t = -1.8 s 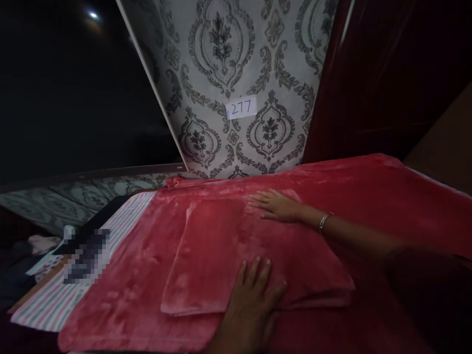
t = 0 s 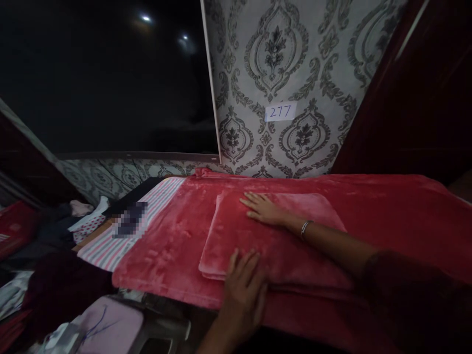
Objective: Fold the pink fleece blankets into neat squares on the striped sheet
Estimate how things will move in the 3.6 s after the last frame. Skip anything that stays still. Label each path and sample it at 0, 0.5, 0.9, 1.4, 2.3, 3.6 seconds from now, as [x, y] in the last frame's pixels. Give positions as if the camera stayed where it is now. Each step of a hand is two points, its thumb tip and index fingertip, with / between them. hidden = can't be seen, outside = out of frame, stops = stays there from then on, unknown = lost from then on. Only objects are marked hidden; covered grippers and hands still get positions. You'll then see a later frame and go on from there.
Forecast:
left hand: [256, 281]/[269, 265] [239, 204]/[244, 196] [247, 207]/[249, 197] [281, 194]/[285, 188] [302, 211]/[308, 200] [263, 266]/[270, 238]
right hand: [245, 216]/[240, 200] [240, 258]/[225, 234] [245, 270]/[228, 249] [295, 228]/[279, 213] [297, 193]/[296, 181] [309, 271]/[297, 240]

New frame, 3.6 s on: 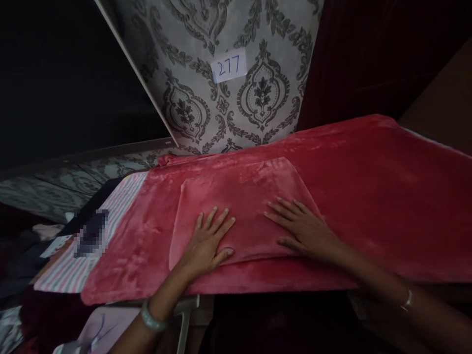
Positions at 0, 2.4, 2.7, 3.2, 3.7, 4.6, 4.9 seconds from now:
folded pink fleece blanket: [243, 209] [258, 230] [257, 230] [258, 229] [259, 224] [264, 226] [264, 226]
left hand: [233, 246]/[237, 217] [203, 186]/[202, 184] unknown
right hand: [274, 238]/[262, 212] [291, 168]/[289, 172] [296, 168]/[293, 171] [287, 169]/[289, 171] [291, 167]/[289, 158] [278, 172]/[272, 165] [261, 183]/[251, 168]

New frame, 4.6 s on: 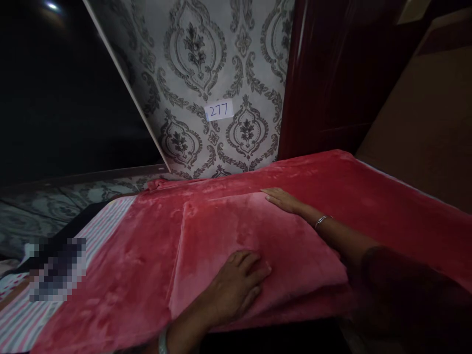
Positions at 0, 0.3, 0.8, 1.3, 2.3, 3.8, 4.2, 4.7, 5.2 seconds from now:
left hand: [260, 289]/[274, 269] [233, 252]/[245, 241] [218, 214]/[214, 206] [219, 214]/[211, 204] [217, 213]/[211, 202] [192, 212]/[190, 207] [191, 210]/[192, 214] [193, 218]/[199, 218] unknown
right hand: [264, 197]/[259, 191] [248, 208]/[240, 194] [221, 223]/[218, 209] [277, 200]/[283, 189] [312, 227]/[310, 204] [238, 210]/[239, 199] [238, 210]/[240, 199] [240, 210]/[240, 201] [245, 206]/[245, 194]

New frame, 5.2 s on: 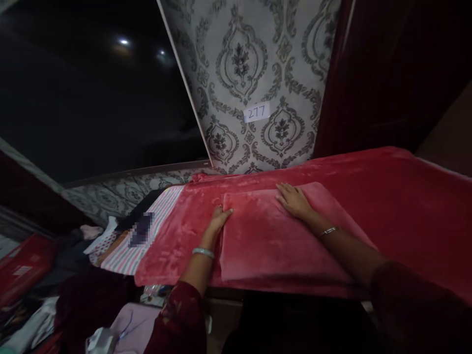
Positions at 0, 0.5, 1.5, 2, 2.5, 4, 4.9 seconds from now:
right hand: [279, 195]/[278, 186] [259, 210]/[252, 198] [257, 205]/[253, 195] [311, 192]/[314, 185] [275, 229]/[273, 211] [373, 259]/[377, 262] [291, 263]/[284, 240]

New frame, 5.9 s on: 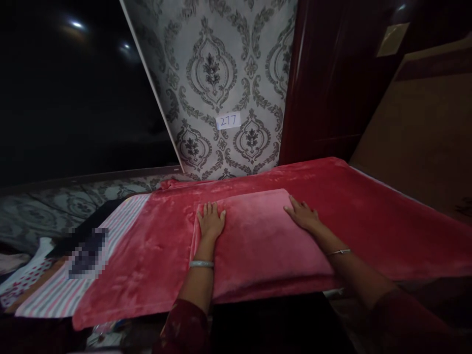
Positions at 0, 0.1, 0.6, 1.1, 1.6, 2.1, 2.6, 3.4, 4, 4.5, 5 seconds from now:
left hand: [222, 211]/[214, 203] [222, 211]/[214, 203] [217, 213]/[215, 204] [218, 212]/[215, 203] [214, 213]/[214, 204] [215, 211]/[214, 203] [252, 209]/[245, 200] [211, 212]/[205, 205] [216, 217]/[213, 206] [217, 215]/[213, 205] [230, 224]/[225, 211]
right hand: [285, 205]/[289, 196] [286, 202]/[291, 192] [225, 213]/[223, 203] [276, 192]/[281, 185] [231, 214]/[229, 203] [293, 203]/[296, 193] [253, 210]/[247, 200] [252, 211]/[247, 202] [219, 215]/[216, 206] [288, 201]/[290, 193] [236, 224]/[232, 212]

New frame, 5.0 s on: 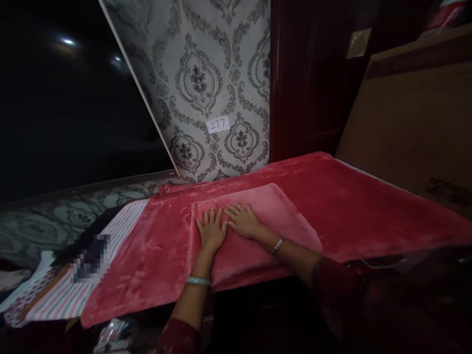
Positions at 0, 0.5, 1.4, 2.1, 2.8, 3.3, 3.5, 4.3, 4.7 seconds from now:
folded pink fleece blanket: [247, 233] [247, 233] [247, 233] [248, 230] [244, 201] [244, 212] [245, 212] [247, 226] [246, 228]
left hand: [225, 220]/[220, 209] [226, 220]/[220, 209] [206, 280]/[213, 250] [185, 282]/[198, 254] [171, 167]/[169, 172] [201, 202]/[203, 206] [203, 216]/[200, 208] [200, 235]/[193, 227] [201, 242]/[189, 229]
right hand: [230, 220]/[226, 209] [299, 215]/[302, 204] [314, 251]/[308, 225] [319, 242]/[301, 223] unknown

